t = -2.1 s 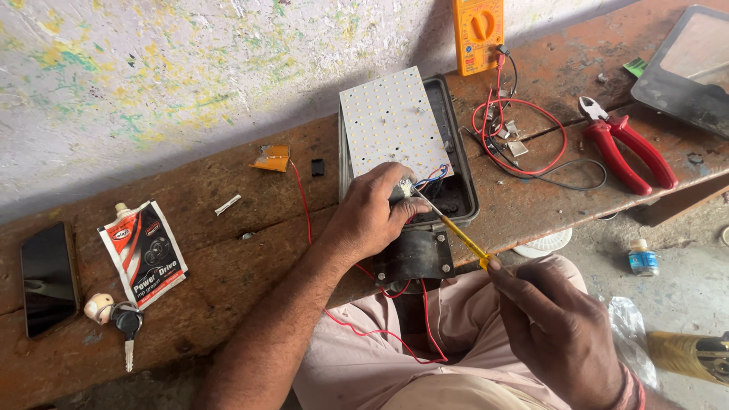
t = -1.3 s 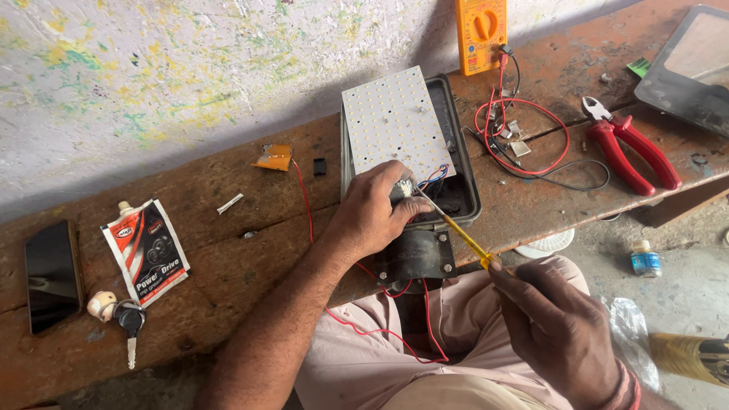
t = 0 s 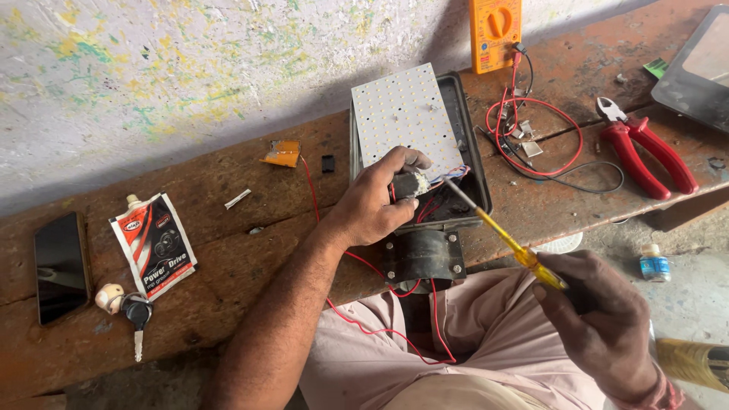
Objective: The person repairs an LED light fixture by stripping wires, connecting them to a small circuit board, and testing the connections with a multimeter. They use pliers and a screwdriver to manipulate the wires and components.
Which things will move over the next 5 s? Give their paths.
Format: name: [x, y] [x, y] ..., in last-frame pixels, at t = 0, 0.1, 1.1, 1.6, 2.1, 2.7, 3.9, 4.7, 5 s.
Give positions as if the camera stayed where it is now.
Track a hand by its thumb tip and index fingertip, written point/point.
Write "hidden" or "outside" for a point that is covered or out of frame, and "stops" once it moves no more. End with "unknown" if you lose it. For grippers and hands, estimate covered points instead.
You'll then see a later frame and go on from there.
yellow-handled screwdriver: [522, 253] [514, 257] [495, 259] [492, 259] [488, 260] [494, 255] [572, 214] [547, 176] [547, 176]
left hand: [410, 203]/[422, 166] [413, 195]/[423, 163] [428, 194]/[423, 166] [428, 195]/[421, 168] [426, 196]/[419, 167] [424, 197]/[419, 169] [418, 193]/[421, 160] [411, 177]/[419, 178] [415, 185]/[421, 171]
right hand: [541, 291]/[542, 261] [540, 292]/[540, 265] [517, 294]/[514, 267] [519, 299]/[513, 275] [508, 293]/[505, 274] [520, 289]/[513, 270] [588, 256]/[600, 234] [442, 209]/[450, 172] [431, 192]/[445, 181]

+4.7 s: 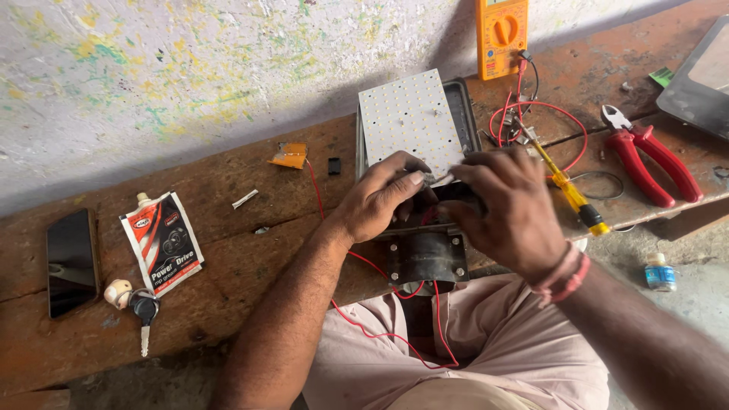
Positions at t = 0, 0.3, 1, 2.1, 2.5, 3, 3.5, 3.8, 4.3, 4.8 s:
red-handled pliers: [644, 150] [644, 150] [644, 150] [644, 150] [644, 150] [644, 150] [644, 150] [644, 150] [644, 150] [627, 137]
small circuit board in black wrap (LED driver): [417, 180] [421, 182] [426, 176] [409, 184] [410, 181] [409, 180] [413, 174] [412, 176] [413, 177] [401, 170]
left hand: [419, 178]/[426, 179] [423, 186]/[429, 172] [372, 169]/[382, 127] [410, 188]/[399, 178] [409, 186]/[395, 178] [406, 178]/[400, 172] [393, 176]/[406, 163] [399, 184]/[403, 170] [409, 194]/[405, 171] [394, 181]/[399, 153]
right hand: [449, 211]/[458, 174] [438, 193]/[452, 183] [449, 176]/[455, 173] [424, 202]/[432, 192] [426, 199]/[439, 197] [420, 198]/[437, 192] [431, 186]/[442, 177] [435, 179]/[443, 175] [437, 182]/[438, 174] [612, 168]/[647, 158]

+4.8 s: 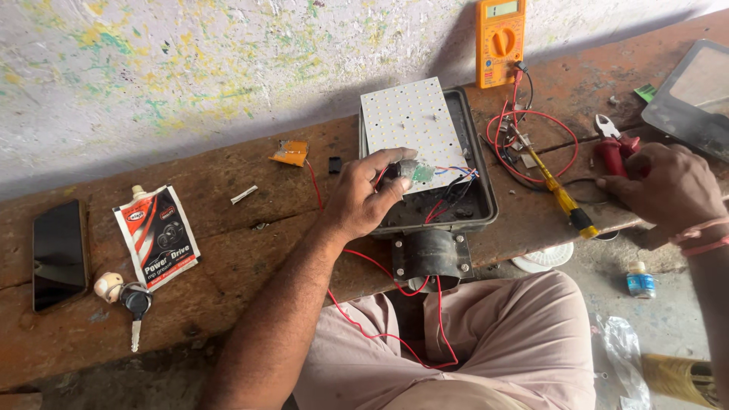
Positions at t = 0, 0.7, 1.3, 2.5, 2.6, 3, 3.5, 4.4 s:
red-handled pliers: [617, 151] [519, 185] [476, 165] [463, 163] [463, 164] [464, 169] [465, 182] [479, 169]
small circuit board in black wrap (LED driver): [412, 172] [419, 175] [409, 182] [411, 190] [412, 190] [413, 187] [410, 185] [417, 183]
left hand: [406, 182]/[410, 156] [414, 186]/[413, 170] [414, 194]/[410, 181] [415, 196]/[410, 189] [416, 197]/[411, 188] [415, 196]/[410, 187] [413, 195]/[412, 182] [417, 195]/[417, 180]
right hand: [603, 181]/[635, 172] [535, 203]/[510, 179] [529, 189]/[485, 135] [500, 189]/[489, 157] [496, 189]/[485, 157] [486, 191]/[483, 167] [496, 196]/[500, 183] [500, 189]/[495, 156]

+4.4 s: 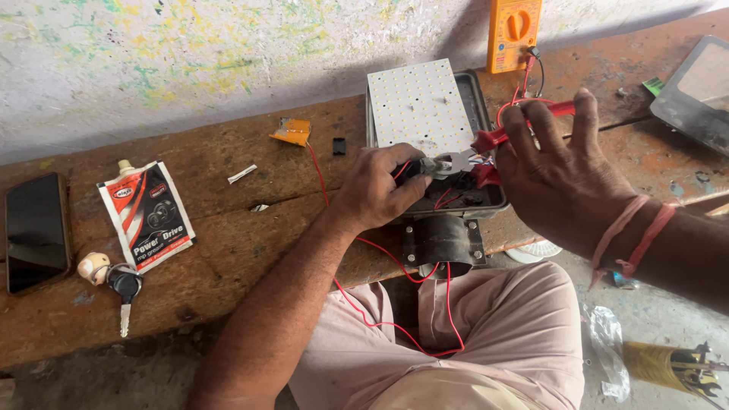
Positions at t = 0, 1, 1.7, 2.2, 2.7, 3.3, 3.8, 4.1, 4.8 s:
red-handled pliers: [497, 154] [518, 162] [607, 149] [620, 157] stops
small circuit board in black wrap (LED driver): [428, 167] [431, 171] [431, 169] [442, 181] [434, 168] [439, 170] [436, 177] [433, 176] [429, 169]
left hand: [428, 180]/[427, 165] [426, 183]/[428, 164] [432, 179]/[438, 160] [434, 178]/[430, 175] [438, 181]/[434, 163] [434, 166]/[420, 169] [428, 160]/[410, 171] [427, 157]/[409, 171] [434, 172]/[424, 162]
right hand: [514, 176]/[510, 142] [520, 191]/[534, 193] [589, 168]/[611, 154] [450, 194]/[448, 173] [455, 175]/[449, 158] [450, 186]/[471, 178] [444, 195]/[463, 184] [441, 196]/[462, 186] [439, 188]/[451, 177]

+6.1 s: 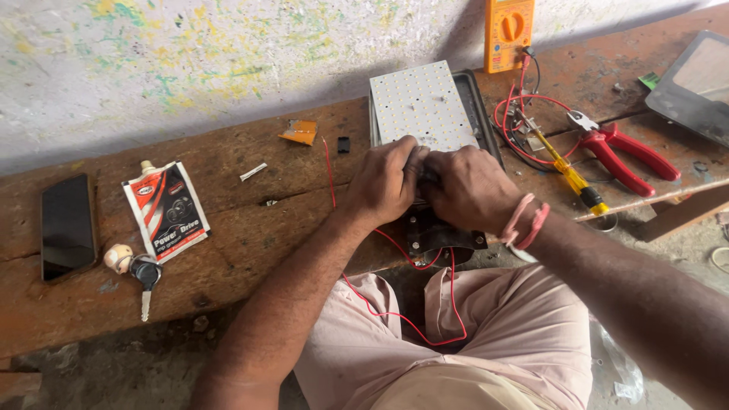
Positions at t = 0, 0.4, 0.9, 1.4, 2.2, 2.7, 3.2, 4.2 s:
red-handled pliers: [615, 148] [615, 148] [615, 148] [615, 148] [615, 148] [600, 145] [634, 119] [478, 149]
left hand: [424, 151]/[409, 161] [417, 161]/[421, 159] [430, 186]/[426, 165] [429, 189]/[415, 174] [426, 188]/[412, 174] [425, 181]/[421, 159] [423, 182]/[421, 160] [420, 184]/[426, 162]
right hand: [427, 189]/[428, 174] [438, 188]/[440, 170] [442, 179]/[438, 164] [423, 172]/[432, 168] [428, 154]/[432, 157] [594, 172]/[624, 152] [608, 156]/[633, 148] [515, 164]/[483, 124]

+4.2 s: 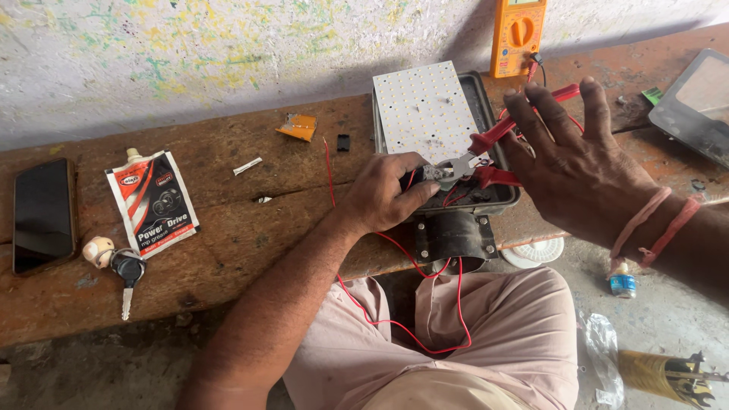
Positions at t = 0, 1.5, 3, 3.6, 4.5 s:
yellow-handled screwdriver: [570, 176] [570, 176] [570, 176] [570, 176] [595, 146]
red-handled pliers: [497, 155] [605, 146] stops
small circuit board in black wrap (LED driver): [431, 173] [440, 172] [437, 172] [433, 168] [420, 159]
left hand: [434, 188]/[439, 165] [436, 185]/[436, 164] [438, 190]/[441, 159] [431, 180]/[434, 154] [433, 172]/[429, 137]
right hand: [531, 172]/[501, 129] [594, 167]/[618, 166] [477, 176]/[480, 173] [470, 186]/[472, 159] [621, 183]/[631, 172]

